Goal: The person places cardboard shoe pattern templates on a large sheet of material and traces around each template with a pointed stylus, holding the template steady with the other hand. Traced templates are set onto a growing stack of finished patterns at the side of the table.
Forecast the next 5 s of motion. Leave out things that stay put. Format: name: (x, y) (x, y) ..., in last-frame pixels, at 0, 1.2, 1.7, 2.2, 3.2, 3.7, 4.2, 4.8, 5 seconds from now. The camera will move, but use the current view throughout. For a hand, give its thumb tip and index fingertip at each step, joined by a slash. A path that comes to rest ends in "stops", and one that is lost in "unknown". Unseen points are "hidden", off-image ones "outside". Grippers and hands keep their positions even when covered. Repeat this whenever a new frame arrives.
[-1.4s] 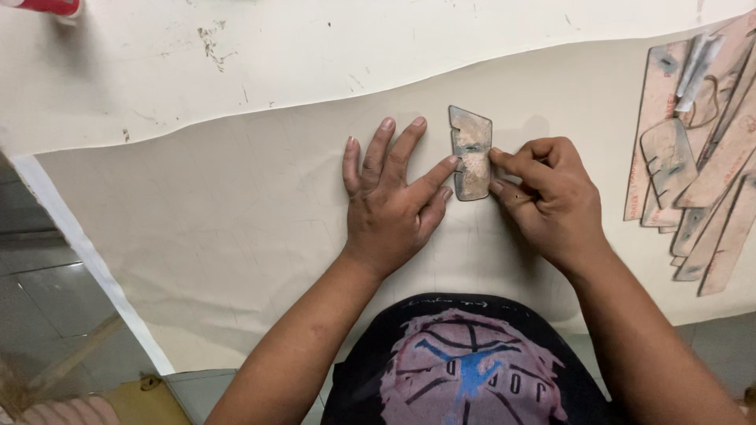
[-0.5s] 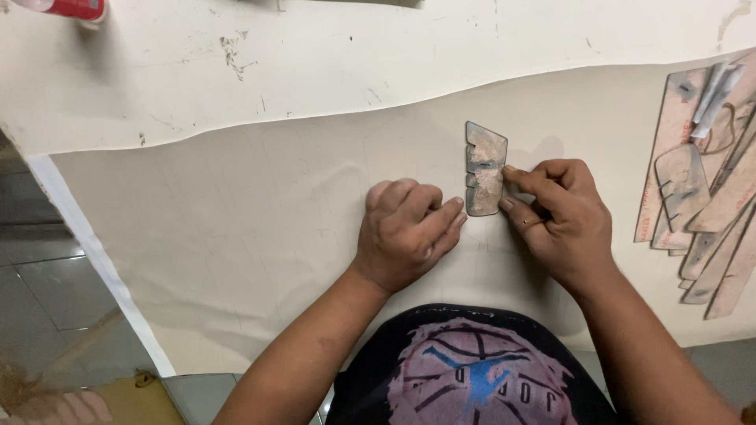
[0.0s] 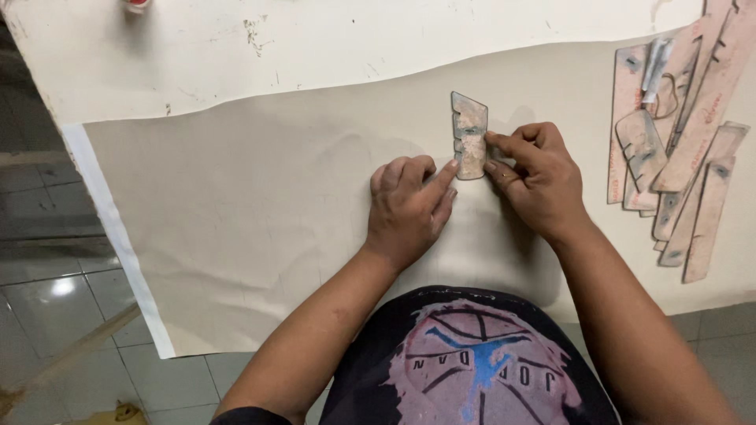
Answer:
thin brass stylus: hidden (518, 170) (496, 164) (473, 159) (458, 129) (466, 100) (491, 96) (495, 174) (481, 184)
left hand: (452, 192)/(458, 162) (462, 190)/(467, 160) (477, 198)/(483, 167) (485, 208)/(482, 160) (472, 200)/(468, 179) (469, 196)/(464, 180) (464, 188)/(461, 174) (447, 166)/(454, 162) (450, 165)/(451, 161)
right hand: (488, 164)/(490, 134) (494, 171)/(496, 131) (518, 143)/(510, 126) (470, 161)/(473, 150) (463, 129)/(468, 121) (458, 101)/(464, 96) (485, 92)/(491, 89) (496, 182)/(496, 175) (483, 190)/(483, 183)

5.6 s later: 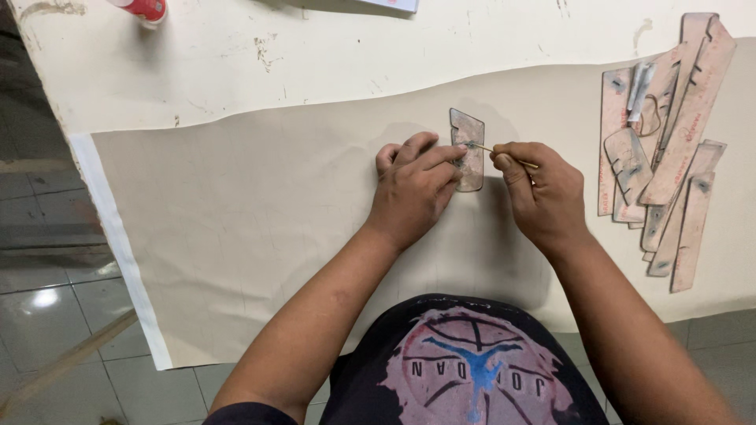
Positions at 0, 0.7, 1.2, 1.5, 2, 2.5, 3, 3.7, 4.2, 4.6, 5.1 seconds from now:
small notched cardboard template with slanted end: (468, 150) (467, 151) (532, 137) (512, 142) (505, 151) (503, 154) (503, 153) (502, 147) stops
thin brass stylus: (499, 153) (524, 158) (541, 161) (550, 162) hidden hidden hidden hidden (507, 165) (511, 125) (551, 102)
left hand: (456, 182)/(454, 180) (453, 187)/(456, 164) (454, 164)/(463, 148) (445, 175)/(462, 164) (469, 192)/(486, 165) (462, 196)/(485, 167) (463, 194)/(487, 167) (487, 197)/(494, 185) (495, 218)/(493, 173) (503, 209)/(506, 177) (506, 193)/(503, 186)
right hand: (500, 156)/(503, 151) (502, 171)/(493, 162) (531, 161)/(541, 150) (521, 164)/(528, 165) (524, 179)/(528, 149) (520, 186)/(522, 155) (519, 184)/(522, 154) (523, 175)/(521, 149) (505, 167)/(509, 158) (509, 126)/(517, 121) (548, 96)/(556, 103)

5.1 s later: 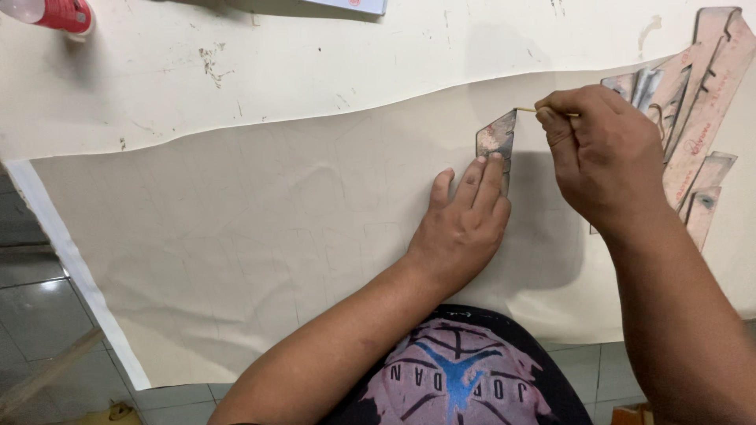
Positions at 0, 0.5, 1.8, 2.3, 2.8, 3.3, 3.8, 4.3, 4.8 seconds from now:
thin brass stylus: (543, 111) (535, 139) (533, 188) (520, 214) (495, 207) (509, 187) (524, 166) (524, 156) hidden
left hand: (494, 207)/(491, 199) (493, 215)/(496, 195) (472, 186)/(475, 188) (477, 183)/(475, 185) (466, 188)/(478, 175) (463, 206)/(478, 164) (479, 197)/(482, 139) (481, 195)/(483, 165) (465, 213)/(482, 174)
right hand: (539, 105)/(549, 112) (531, 140)/(539, 140) (537, 191)/(540, 190) (516, 223)/(523, 216) (495, 213)/(500, 206) (484, 208)/(491, 195) (521, 169)/(519, 162) (526, 154)/(529, 153) (584, 165)/(577, 149)

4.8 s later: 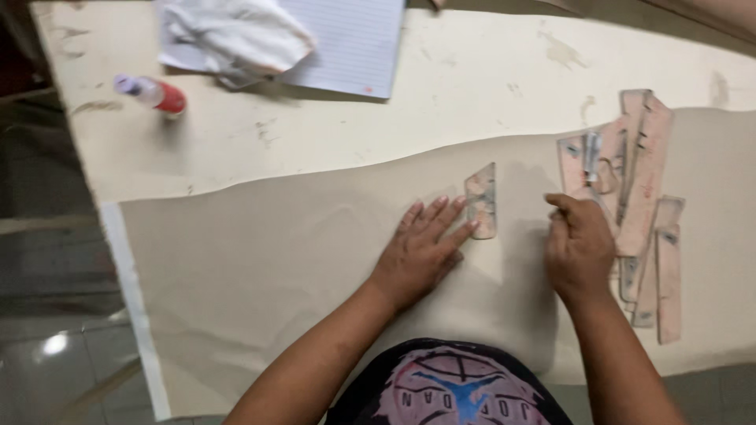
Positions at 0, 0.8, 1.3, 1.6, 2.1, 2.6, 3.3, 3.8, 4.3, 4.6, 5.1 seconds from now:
small notched cardboard template with slanted end: (481, 202) (481, 202) (481, 202) (481, 202) (481, 202) (481, 202) (480, 199) (472, 189) (522, 255) (524, 204) (514, 199)
thin brass stylus: hidden hidden hidden hidden hidden (576, 272) hidden hidden hidden hidden (544, 212)
pile of pink cardboard templates: (624, 213) (624, 213) (624, 213) (624, 213) (624, 213) (624, 213) (641, 221) (739, 197) (719, 200) stops
left hand: (461, 255)/(473, 221) (235, 259)/(204, 239) (285, 249)/(265, 228) (284, 254)/(269, 236) (340, 243)/(328, 221) (406, 231)/(399, 203) (492, 232)/(486, 189) (471, 218)/(444, 180) (512, 256)/(519, 242) (479, 229)/(480, 210) (491, 234)/(497, 215)
right hand: (560, 214)/(553, 201) (556, 258)/(568, 251) (562, 264)/(573, 258) (565, 272)/(576, 264) (566, 280)/(577, 271) (561, 272)/(573, 254) (556, 250)/(560, 231) (654, 207)/(658, 191) (535, 271)/(523, 272) (534, 223)/(540, 210) (541, 218)/(536, 200)

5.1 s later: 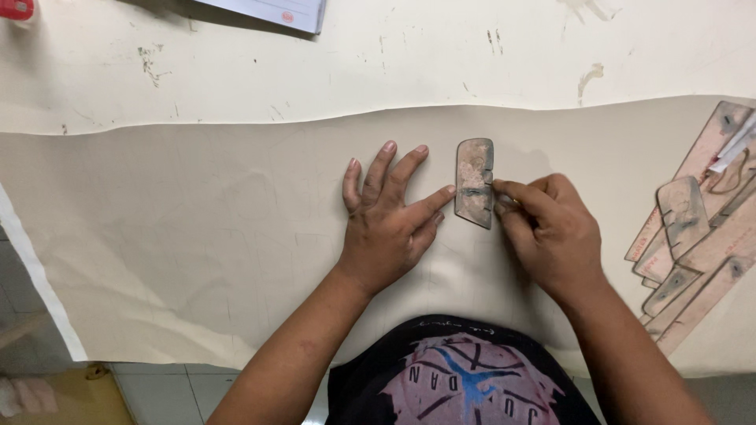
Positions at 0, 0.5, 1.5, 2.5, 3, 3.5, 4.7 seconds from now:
thin brass stylus: (507, 201) hidden hidden (490, 148) (507, 184) (504, 201) (477, 234)
left hand: (441, 218)/(452, 197) (441, 218)/(453, 197) (464, 248)/(473, 215) (474, 251)/(472, 215) (474, 246)/(474, 213) (469, 226)/(478, 217) (446, 212)/(468, 197)
right hand: (502, 207)/(501, 185) (489, 225)/(494, 184) (511, 205)/(501, 180) (489, 149)/(496, 144) (509, 190)/(513, 186) (510, 212)/(513, 206) (480, 250)/(479, 240)

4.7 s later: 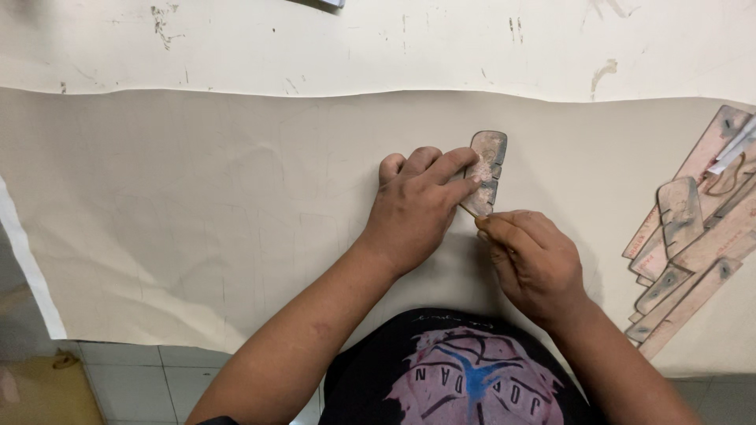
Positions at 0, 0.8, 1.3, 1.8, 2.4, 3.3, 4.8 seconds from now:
small notched cardboard template with slanted end: (483, 176) (484, 174) (492, 178) (536, 184) (525, 184) stops
thin brass stylus: (483, 220) hidden hidden hidden hidden hidden (518, 214)
left hand: (452, 198)/(474, 185) (457, 204)/(473, 183) (476, 205)/(468, 176) (464, 197)/(481, 185) (473, 218)/(500, 204) (478, 215)/(504, 201) (506, 266)/(511, 227)
right hand: (485, 235)/(485, 225) (531, 207)/(517, 195) (488, 224)/(504, 193) (545, 202)/(553, 200) (532, 206)/(540, 202) (534, 202)/(540, 202) (521, 226)/(524, 214)

